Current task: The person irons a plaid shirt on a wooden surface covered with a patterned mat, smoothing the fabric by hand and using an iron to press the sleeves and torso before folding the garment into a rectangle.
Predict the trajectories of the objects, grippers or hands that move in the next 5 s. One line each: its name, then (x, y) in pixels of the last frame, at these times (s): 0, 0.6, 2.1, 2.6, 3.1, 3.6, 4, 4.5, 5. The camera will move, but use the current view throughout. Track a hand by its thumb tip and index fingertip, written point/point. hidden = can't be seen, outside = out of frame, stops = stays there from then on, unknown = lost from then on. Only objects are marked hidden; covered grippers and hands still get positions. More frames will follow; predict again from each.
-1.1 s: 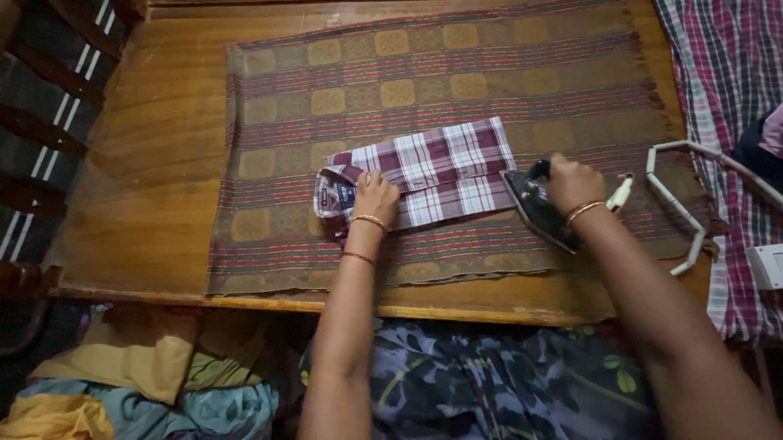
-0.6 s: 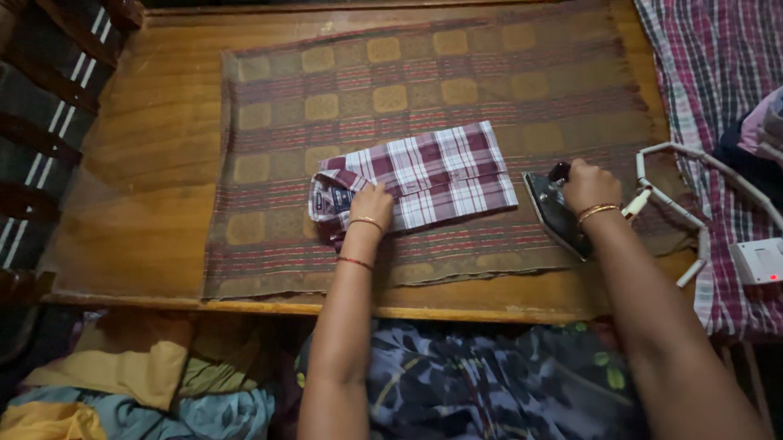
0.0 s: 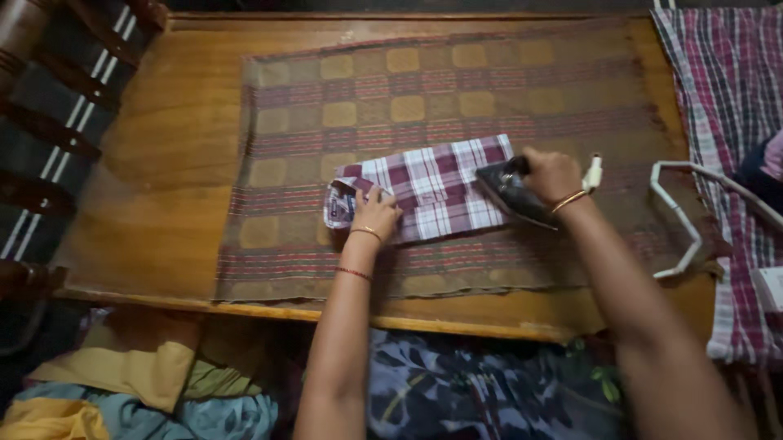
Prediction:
black and steel electric iron: (524, 193) (470, 192) (482, 162) (539, 157) (574, 158) (584, 156) stops
left hand: (393, 217)/(396, 213) (383, 222)/(393, 219) (395, 211)/(386, 191) (392, 206)/(390, 190) (394, 202)/(395, 192) (437, 201)/(436, 193) (496, 240)/(499, 235) (508, 255)/(499, 243) (336, 197)/(315, 196)
right hand: (526, 169)/(528, 162) (463, 170)/(464, 168) (484, 121)/(484, 125) (546, 120)/(549, 121) (586, 121)/(587, 122) (522, 168)/(526, 156) (505, 179)/(524, 168) (511, 175)/(515, 165) (457, 202)/(463, 177)

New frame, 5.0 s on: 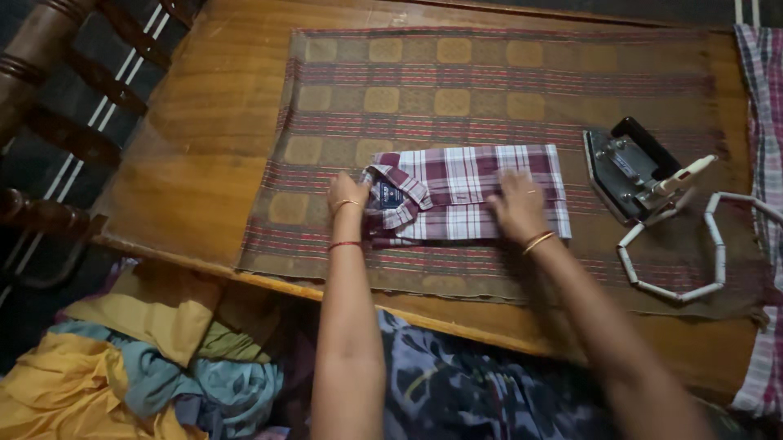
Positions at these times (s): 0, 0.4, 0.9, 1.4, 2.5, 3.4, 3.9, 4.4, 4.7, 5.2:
maroon and white plaid shirt: (465, 193) (469, 193) (467, 192) (467, 193) (466, 190) (464, 188) (458, 189) (456, 189) (461, 188) (535, 181)
left hand: (368, 181)/(347, 178) (379, 187)/(365, 182) (382, 192)/(358, 185) (370, 202)/(349, 186) (417, 218)/(406, 202) (451, 213)/(450, 213) (520, 263)/(519, 255) (484, 231)/(514, 229) (388, 241)/(417, 204) (426, 211)/(437, 189)
right hand: (491, 200)/(501, 176) (437, 219)/(440, 191) (436, 219)/(435, 193) (436, 219)/(434, 193) (435, 219)/(433, 193) (480, 187)/(490, 175) (547, 179)/(569, 167) (537, 164)/(544, 150) (542, 160)/(550, 145) (641, 168)/(651, 142)

